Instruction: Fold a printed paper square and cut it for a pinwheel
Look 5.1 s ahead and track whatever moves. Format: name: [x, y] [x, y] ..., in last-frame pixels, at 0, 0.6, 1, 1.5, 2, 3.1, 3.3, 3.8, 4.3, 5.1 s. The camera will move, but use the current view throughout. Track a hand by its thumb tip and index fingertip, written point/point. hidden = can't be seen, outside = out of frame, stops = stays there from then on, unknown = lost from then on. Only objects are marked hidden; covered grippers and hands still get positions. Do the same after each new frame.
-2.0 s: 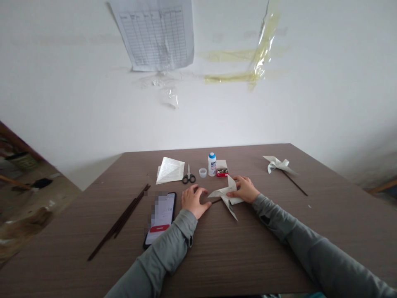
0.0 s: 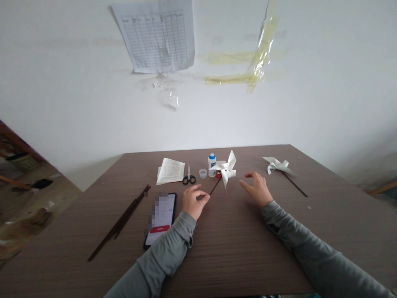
paper pinwheel on a dark stick: [226, 170] [228, 167] [229, 167] [235, 164] [234, 163] [248, 169] [248, 169] [254, 168] [261, 167] [262, 167]
left hand: [204, 197]/[208, 198] [211, 196]/[214, 197] [218, 200]/[219, 201] [221, 206]/[222, 208] [221, 204]/[222, 205] [216, 205]/[217, 202] [216, 204]/[216, 202] [216, 206]/[217, 203] [215, 206]/[217, 203] [216, 212]/[217, 203]
right hand: [238, 182]/[240, 180] [222, 193]/[221, 192] [221, 193]/[222, 194] [225, 189]/[227, 191] [225, 192]/[226, 194] [253, 185]/[253, 185] [253, 184]/[250, 182] [260, 182]/[257, 180] [271, 181]/[266, 179] [246, 178]/[243, 177]

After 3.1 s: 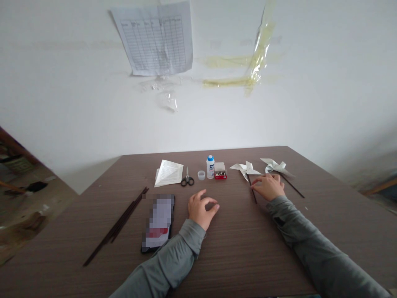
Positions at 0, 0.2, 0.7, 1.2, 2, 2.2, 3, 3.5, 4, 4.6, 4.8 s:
paper pinwheel on a dark stick: [246, 171] [246, 170] [252, 170] [258, 169] stops
left hand: [215, 207]/[216, 204] [215, 206]/[215, 204] [215, 207]/[216, 205] [214, 208]/[216, 205] [215, 213]/[216, 205] [215, 213]/[216, 205] [205, 207]/[205, 199] [176, 184]/[177, 177] [176, 184]/[178, 180] [175, 180]/[175, 181] [174, 179]/[175, 181]
right hand: [251, 186]/[251, 186] [251, 186]/[249, 184] [258, 183]/[255, 182] [268, 182]/[264, 180] [244, 180]/[241, 179] [230, 193]/[225, 186] [225, 200]/[220, 191] [225, 200]/[220, 191] unknown

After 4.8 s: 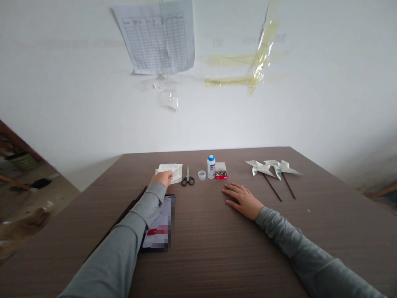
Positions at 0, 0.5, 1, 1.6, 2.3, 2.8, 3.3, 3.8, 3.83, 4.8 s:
printed paper square: [171, 171] [170, 170] [170, 169] [175, 174] [187, 190] [204, 197] [209, 201] stops
left hand: [173, 179]/[173, 181] [169, 182]/[169, 184] [168, 178]/[170, 179] [174, 177]/[175, 180] [191, 202]/[194, 206] [210, 212]/[209, 216] [211, 214]/[216, 208] [206, 211]/[213, 198] [206, 211]/[213, 198] [204, 211]/[194, 196]
right hand: [224, 202]/[219, 192] [224, 202]/[219, 191] [224, 202]/[219, 191] [224, 203]/[219, 192] [224, 202]/[218, 191] [224, 201]/[218, 192] [219, 207]/[210, 195] [218, 208]/[207, 197] [218, 208]/[208, 197] [219, 208]/[222, 189]

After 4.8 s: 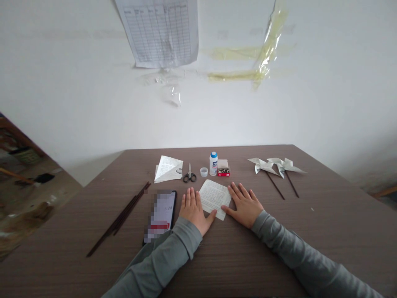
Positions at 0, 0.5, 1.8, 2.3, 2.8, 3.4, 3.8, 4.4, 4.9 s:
left hand: [208, 209]/[197, 193] [206, 203]/[205, 191] [206, 207]/[199, 192] [209, 207]/[212, 193] [209, 207]/[212, 193] [209, 207]/[200, 190] [210, 208]/[209, 194] [207, 214]/[207, 199] [200, 200]/[203, 203]
right hand: [222, 205]/[226, 187] [227, 199]/[227, 185] [229, 201]/[226, 187] [227, 201]/[220, 188] [224, 204]/[216, 191] [226, 204]/[228, 186] [226, 205]/[221, 187] [231, 201]/[223, 198] [229, 195]/[227, 201]

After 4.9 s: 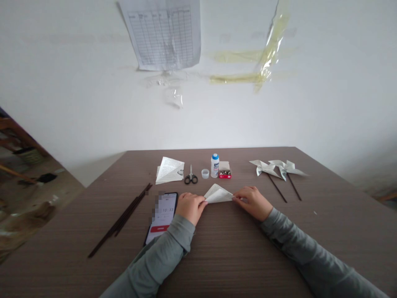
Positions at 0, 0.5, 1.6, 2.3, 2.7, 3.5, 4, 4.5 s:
left hand: [203, 201]/[206, 205] [203, 202]/[206, 197] [208, 200]/[216, 191] [210, 202]/[216, 196] [211, 202]/[216, 196] [211, 200]/[218, 193] stops
right hand: [232, 197]/[230, 202] [232, 195]/[226, 193] [233, 197]/[223, 192] [233, 196]/[224, 195] [232, 197]/[224, 195] [227, 198]/[224, 195] [224, 199]/[225, 195] [230, 197]/[227, 191]

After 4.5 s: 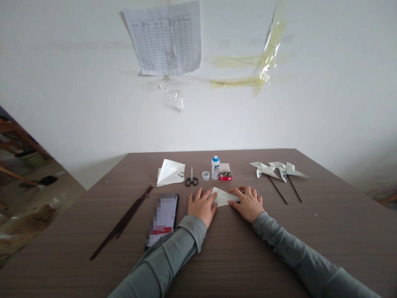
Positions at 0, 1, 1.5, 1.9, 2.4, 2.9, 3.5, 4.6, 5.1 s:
left hand: [213, 203]/[218, 194] [212, 203]/[218, 194] [212, 204]/[218, 197] [216, 206]/[217, 199] [213, 208]/[213, 198] [203, 208]/[207, 202] [191, 209]/[195, 194] [215, 208]/[215, 203] [213, 209]/[213, 200]
right hand: [231, 199]/[228, 193] [244, 199]/[234, 190] [230, 202]/[223, 197] [225, 205]/[223, 198] [224, 207]/[220, 199] [224, 207]/[221, 199] [225, 207]/[222, 199] [222, 207]/[220, 198] [224, 208]/[220, 195]

